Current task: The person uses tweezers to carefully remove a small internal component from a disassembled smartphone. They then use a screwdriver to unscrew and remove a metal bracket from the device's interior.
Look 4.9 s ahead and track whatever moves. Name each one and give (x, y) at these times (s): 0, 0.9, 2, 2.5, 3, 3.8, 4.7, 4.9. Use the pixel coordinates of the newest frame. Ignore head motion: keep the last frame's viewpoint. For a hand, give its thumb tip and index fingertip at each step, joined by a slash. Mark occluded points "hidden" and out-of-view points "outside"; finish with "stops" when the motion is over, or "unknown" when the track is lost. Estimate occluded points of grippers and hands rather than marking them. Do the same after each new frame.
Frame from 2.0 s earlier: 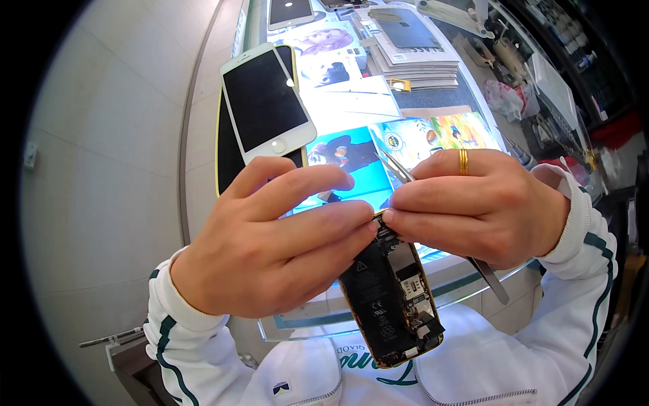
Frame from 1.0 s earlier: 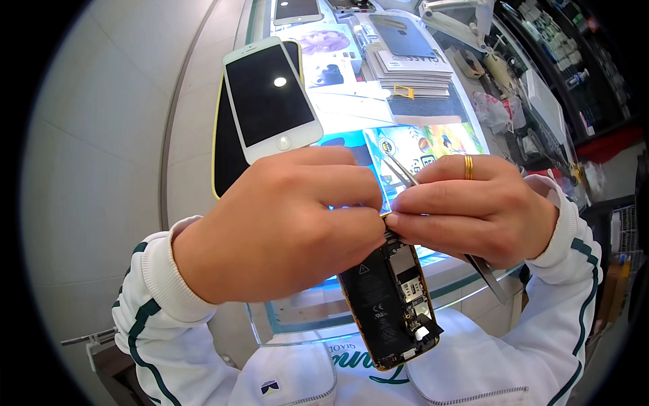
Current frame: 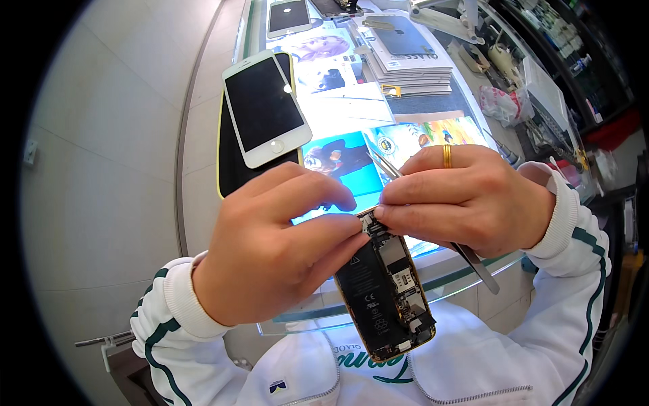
metal tweezers: (439, 225) (446, 216) (496, 184) (488, 183) (498, 189) (462, 232) (464, 268) (465, 267)
left hand: (345, 237)/(354, 226) (405, 355)/(369, 253) (407, 340)/(367, 261) (407, 343)/(369, 263) (409, 345)/(370, 261) (408, 354)/(367, 257) (402, 356)/(372, 254) (406, 354)/(374, 252)
right hand: (415, 230)/(392, 213) (409, 232)/(390, 215) (422, 219)/(429, 182) (413, 221)/(425, 187) (409, 223)/(417, 194) (428, 224)/(396, 216) (425, 235)/(395, 219) (426, 234)/(396, 217)

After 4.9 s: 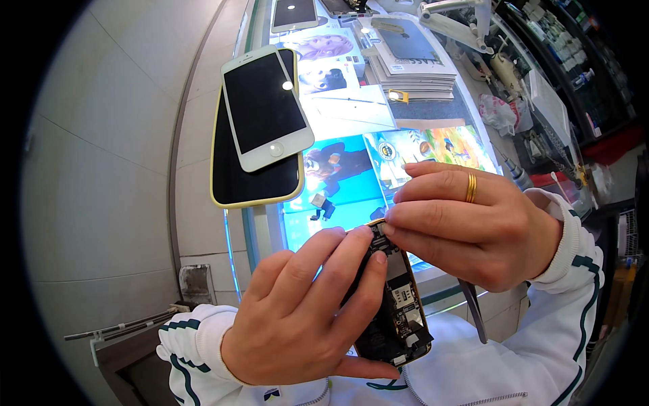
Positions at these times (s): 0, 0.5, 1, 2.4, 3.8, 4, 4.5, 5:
opened gold-edged smartphone: (391, 295) (389, 296) (387, 296) (379, 298) stops
left hand: (401, 367)/(373, 264) (396, 367)/(370, 265) (395, 366)/(368, 264) (324, 279)/(348, 252) (352, 233)/(362, 222) (350, 232)/(361, 221) (339, 242)/(356, 226) (353, 269)/(361, 241)

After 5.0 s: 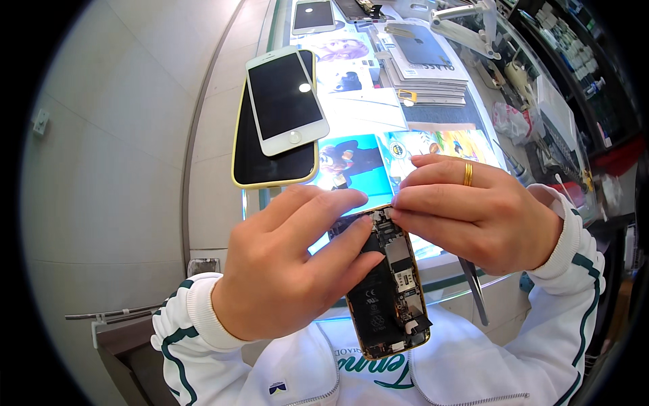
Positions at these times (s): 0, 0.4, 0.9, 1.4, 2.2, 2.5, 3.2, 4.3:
metal tweezers: (463, 264) (469, 264) (469, 236) (480, 234) (466, 240) (468, 244) (466, 250) (494, 205)
left hand: (360, 254)/(368, 226) (364, 262)/(369, 225) (368, 266)/(365, 226) (365, 268)/(367, 229) (364, 272)/(370, 228) (364, 269)/(370, 228) (363, 272)/(372, 226) (352, 266)/(370, 229)
right hand: (432, 237)/(401, 215) (433, 236)/(403, 217) (416, 235)/(406, 209) (411, 232)/(407, 210) (413, 231)/(407, 210) (414, 232)/(404, 211) (413, 232)/(406, 212) (521, 254)/(435, 148)

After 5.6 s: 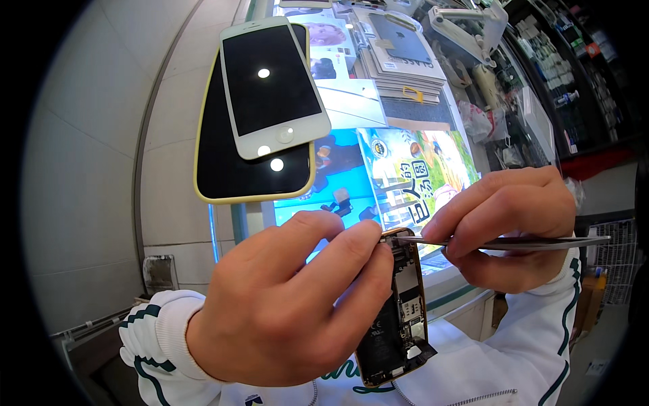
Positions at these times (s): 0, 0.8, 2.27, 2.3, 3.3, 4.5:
metal tweezers: (507, 244) (516, 250) (516, 222) (517, 224) (470, 257) (483, 299)
right hand: (457, 258)/(458, 251) (449, 256)/(441, 252) (449, 244)/(448, 236) (451, 243)/(449, 236) (438, 242)/(413, 227) (439, 243)/(417, 228)

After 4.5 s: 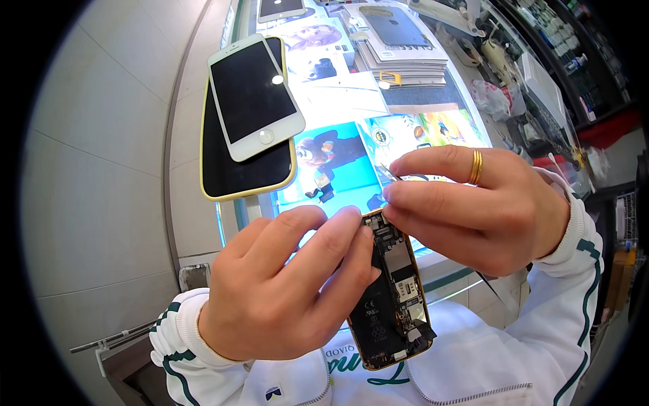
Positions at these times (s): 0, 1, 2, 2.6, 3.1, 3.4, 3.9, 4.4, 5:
opened gold-edged smartphone: (386, 290) (386, 289) (387, 292) (383, 292) (383, 294) (382, 294) (381, 291) (377, 291) (366, 284)
metal tweezers: (487, 279) (504, 224) (511, 237) (504, 228) (512, 227) (519, 190) (511, 239) (484, 237) (484, 216)
gray precision screwdriver: hidden hidden hidden hidden hidden hidden (448, 120) (448, 120) (527, 161)
left hand: (345, 272)/(357, 237) (349, 277)/(361, 237) (347, 278)/(367, 236) (359, 267)/(363, 234) (360, 266)/(364, 232) (358, 266)/(379, 229) (353, 263)/(384, 230) (352, 262)/(374, 222) (381, 360)/(373, 295)
right hand: (437, 223)/(408, 209) (435, 234)/(444, 217) (438, 237)/(446, 225) (439, 234)/(445, 217) (441, 235)/(450, 212) (452, 178)/(461, 165) (458, 206)/(437, 199) (486, 212)/(477, 199) (536, 182)/(542, 171)

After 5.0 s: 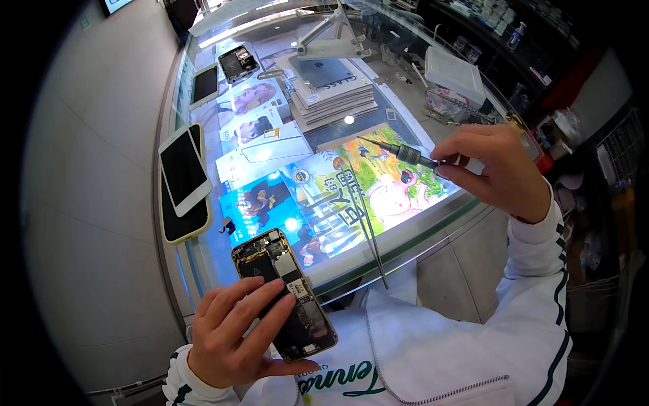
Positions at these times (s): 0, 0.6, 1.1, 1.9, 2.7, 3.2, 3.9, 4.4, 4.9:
opened gold-edged smartphone: (285, 294) (292, 269) stops
gray precision screwdriver: (411, 155) (342, 80) (265, 99) (308, 144) (350, 236) stops
left hand: (319, 362)/(287, 302) (329, 360)/(299, 272) (300, 340)/(273, 247) (301, 349)/(275, 238) (299, 320)/(270, 228) (299, 313)/(269, 226) (292, 298)/(268, 224) (282, 290)/(266, 225) (287, 294)/(269, 224)
right hand: (443, 170)/(444, 158) (356, 48)/(311, 54) (265, 108)/(256, 105) (305, 160)/(284, 136) (340, 218)/(300, 210) (337, 221)/(301, 210) (333, 223)/(297, 211) (334, 223)/(298, 210) (329, 221)/(303, 209)

